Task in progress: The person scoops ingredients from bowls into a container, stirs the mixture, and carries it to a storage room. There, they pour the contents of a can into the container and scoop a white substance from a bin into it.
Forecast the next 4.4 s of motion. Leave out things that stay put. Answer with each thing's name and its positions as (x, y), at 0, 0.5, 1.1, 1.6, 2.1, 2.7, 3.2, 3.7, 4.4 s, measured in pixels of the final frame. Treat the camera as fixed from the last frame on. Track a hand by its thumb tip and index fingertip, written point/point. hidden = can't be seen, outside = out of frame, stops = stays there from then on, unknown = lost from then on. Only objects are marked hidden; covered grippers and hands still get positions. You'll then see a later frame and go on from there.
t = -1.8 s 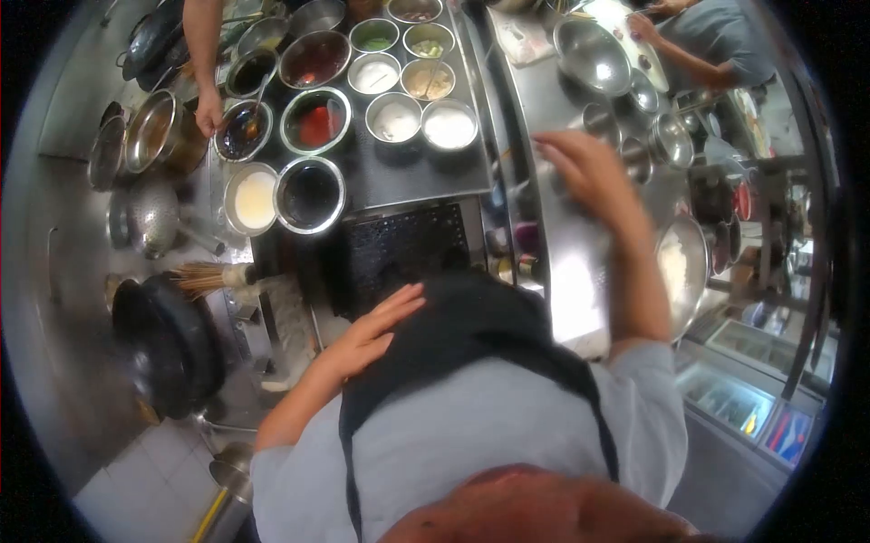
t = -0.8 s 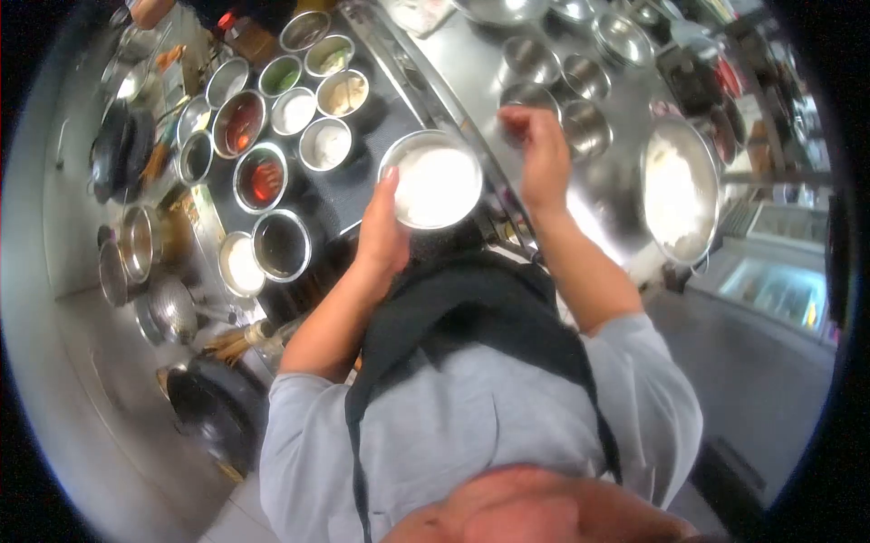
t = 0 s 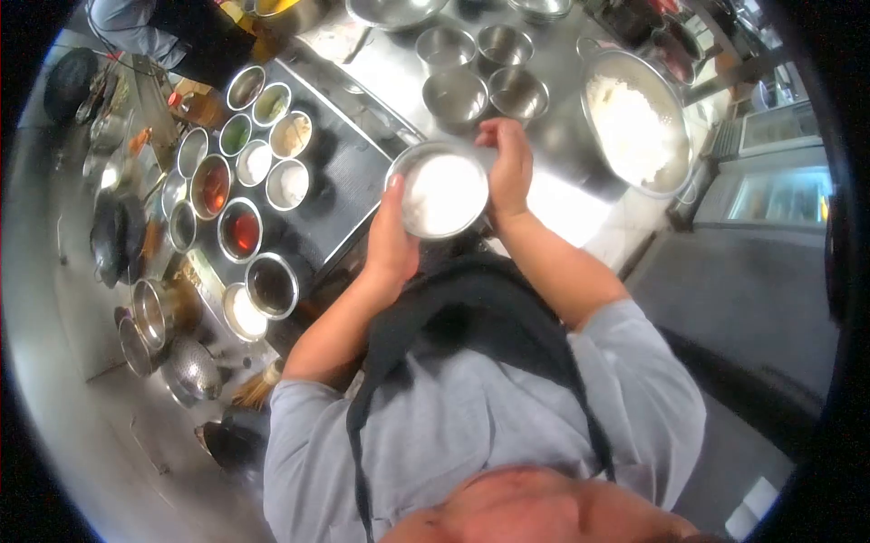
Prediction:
steel canister of white powder: (438, 189) (517, 125) (513, 88) (496, 101) (498, 99) (485, 95) (482, 83) (494, 80) (419, 149)
small steel bowl: (455, 98) (455, 98) (450, 104) (452, 115) (459, 118) (459, 118) (462, 115) (469, 113) (469, 113)
left hand: (417, 198)/(412, 164) (461, 101)/(457, 105) (430, 110)/(428, 115) (432, 120)/(425, 117) (438, 123)/(434, 123) (443, 125)/(438, 127) (441, 123)/(438, 126) (429, 126)/(427, 133) (377, 160)/(385, 160)
right hand: (503, 126)/(480, 129) (561, 116)/(511, 109) (556, 84)/(531, 78) (523, 90)/(523, 74) (499, 92)/(516, 66) (484, 92)/(505, 53) (468, 83)/(493, 32) (484, 73)/(512, 39) (462, 136)/(444, 123)

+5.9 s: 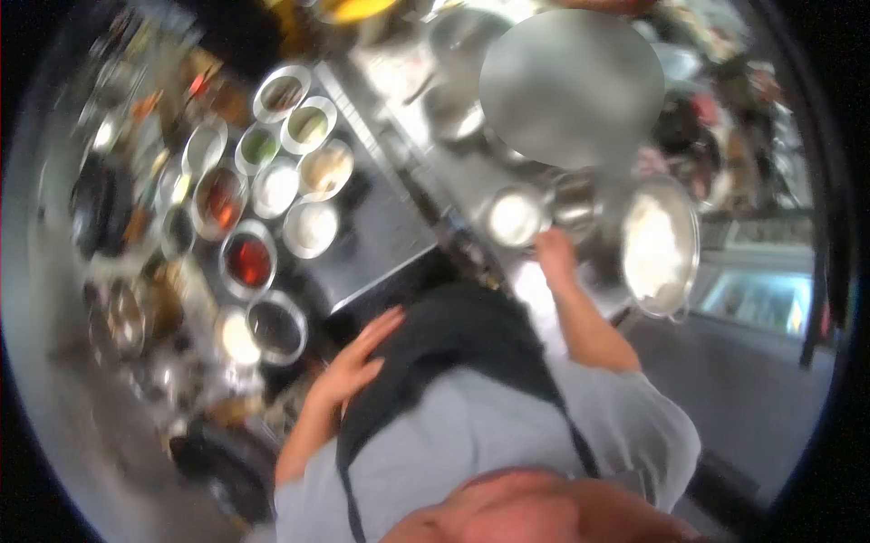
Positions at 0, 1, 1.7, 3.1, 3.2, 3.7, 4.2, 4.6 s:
steel canister of off-white granules: (311, 227) (311, 227) (311, 227) (371, 306) (382, 296) (377, 300) (354, 310) (436, 276)
small steel bowl: (517, 217) (363, 213) stops
left hand: (391, 358)/(401, 317) (349, 345)/(353, 330) (368, 314)/(372, 309) (332, 329)/(336, 331) (317, 348)/(325, 345) (282, 364)/(288, 348) (316, 337)/(311, 304) (407, 292)/(417, 265)
right hand: (533, 235)/(532, 236) (403, 277)/(404, 275) (488, 309)/(471, 289) (374, 298)/(367, 278) (382, 291)/(376, 275) (379, 296)/(376, 278) (370, 302)/(365, 289) (536, 251)/(511, 220)

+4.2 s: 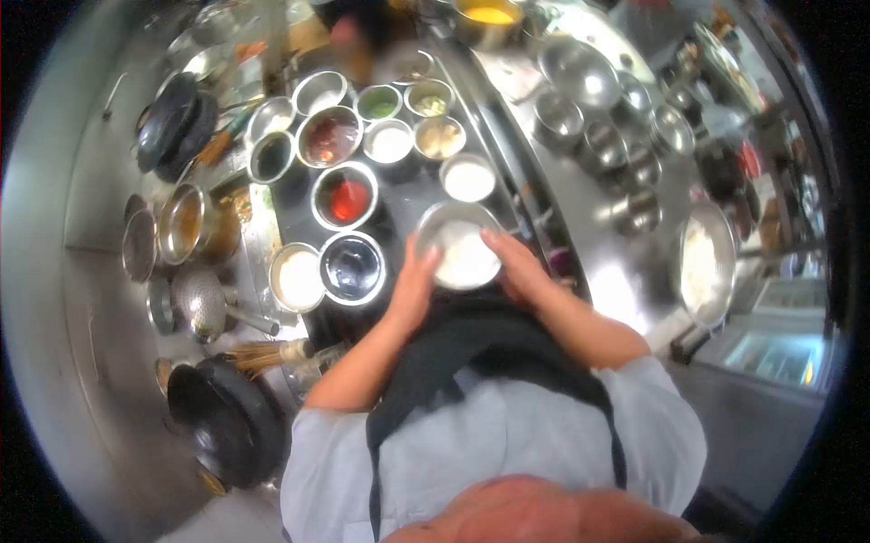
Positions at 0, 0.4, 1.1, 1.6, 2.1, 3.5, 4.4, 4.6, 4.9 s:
steel canister of off-white granules: (459, 246) (544, 225) (659, 243) (678, 235) (654, 240) (653, 220) (588, 229) (562, 206) (573, 112)
small steel bowl: (636, 213) (636, 213) (636, 213) (629, 208) (621, 228) stops
left hand: (431, 249)/(424, 226) (534, 216)/(536, 205) (640, 197)/(632, 198) (625, 206)/(613, 211) (611, 221)/(599, 223) (543, 299)/(553, 294) (564, 221)/(569, 218) (550, 190)/(552, 194) (552, 98)/(551, 106)
right hand: (488, 229)/(476, 226) (635, 199)/(615, 178) (686, 252)/(669, 226) (708, 253)/(693, 229) (667, 243)/(677, 227) (657, 223)/(683, 201) (645, 223)/(612, 206) (622, 185)/(594, 180) (617, 103)/(607, 98)

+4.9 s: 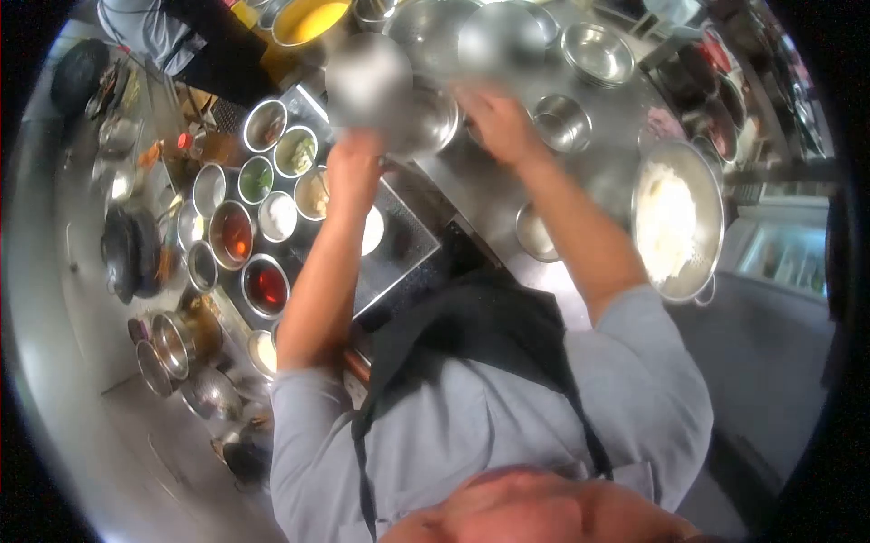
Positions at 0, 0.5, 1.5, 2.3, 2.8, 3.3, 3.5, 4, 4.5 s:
small steel bowl: (371, 231) (371, 231) (353, 232) stops
left hand: (373, 135)/(382, 138) (387, 158)/(383, 158) (336, 408)/(346, 387) (362, 345)/(376, 327) (353, 366)/(356, 353) (349, 374)/(347, 361) (352, 382)/(350, 370) (353, 391)/(351, 379) (346, 387)/(343, 376)
right hand: (463, 94)/(455, 85) (457, 103)/(458, 82) (349, 228)/(346, 216) (463, 236)/(458, 229) (316, 164)/(327, 157) (285, 227)/(285, 225) (271, 213)/(276, 211) (264, 217)/(268, 214) (255, 213)/(258, 205)

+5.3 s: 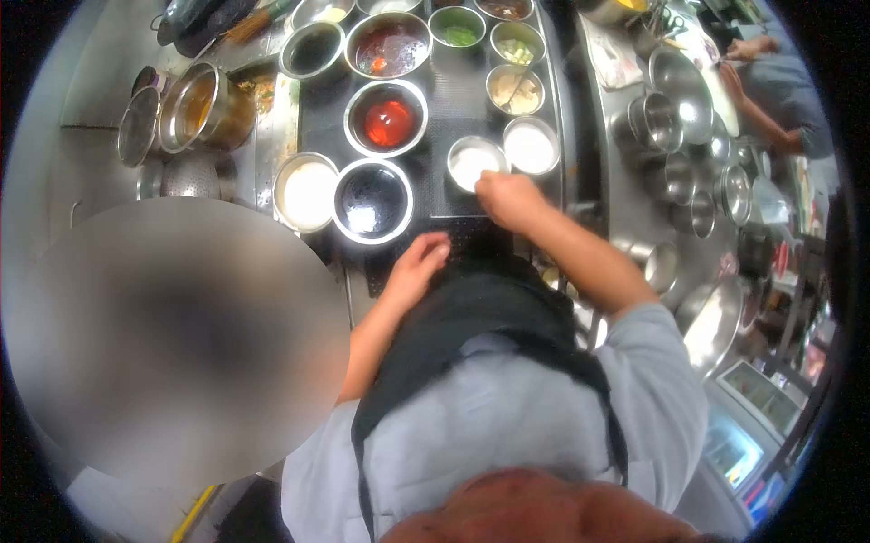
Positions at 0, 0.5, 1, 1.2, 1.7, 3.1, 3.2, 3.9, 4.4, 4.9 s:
steel canister of white crystals: (477, 164) (513, 219) (662, 245) (678, 258) (714, 243) (692, 206) (693, 204) (686, 204) (701, 215) (680, 118)
small steel bowl: (673, 178) (673, 178) (673, 178) (673, 178) (673, 178) (660, 198) (659, 198) (658, 198) (666, 199) (666, 199)
left hand: (444, 246)/(444, 232) (514, 224)/(517, 212) (679, 237)/(678, 237) (702, 243)/(693, 238) (678, 180)/(664, 181) (652, 200)/(643, 202) (651, 199)/(642, 202) (651, 197)/(641, 199) (696, 198)/(689, 204) (677, 111)/(660, 106)
right hand: (488, 194)/(490, 192) (610, 275)/(612, 266) (717, 268)/(710, 255) (716, 271)/(705, 251) (741, 270)/(735, 236) (707, 208)/(720, 193) (709, 207)/(721, 190) (703, 200)/(721, 185) (733, 239)/(716, 210) (706, 149)/(698, 138)

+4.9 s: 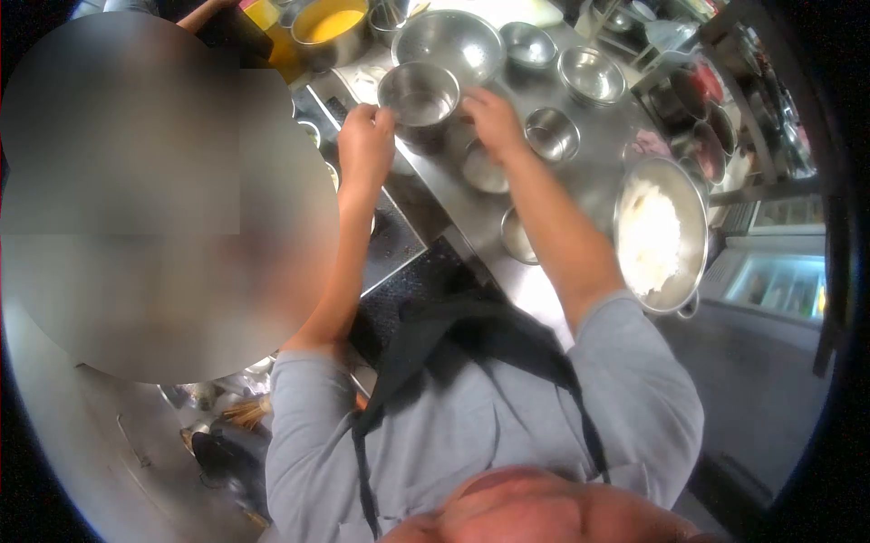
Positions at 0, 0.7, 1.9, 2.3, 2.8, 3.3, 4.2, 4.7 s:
steel canister of tan powder: (315, 187) (315, 187) (368, 251) (379, 229) (380, 232) (375, 262) (361, 264) (398, 225)
small steel bowl: (519, 236) (519, 236) (519, 236) (519, 236) (519, 236) (549, 248) (556, 266) (556, 266)
left hand: (385, 106)/(381, 114) (386, 332)/(400, 316) (352, 310)/(347, 271) (370, 284)/(385, 262) (384, 294)/(389, 266) (377, 305)/(377, 279) (361, 301)/(353, 275) (392, 265)/(374, 233)
right hand: (464, 92)/(458, 87) (358, 182)/(356, 175) (401, 298)/(414, 295) (477, 396)/(461, 366) (580, 302)/(582, 281) (571, 248)/(581, 235) (534, 166)/(534, 150) (512, 176)/(508, 152)

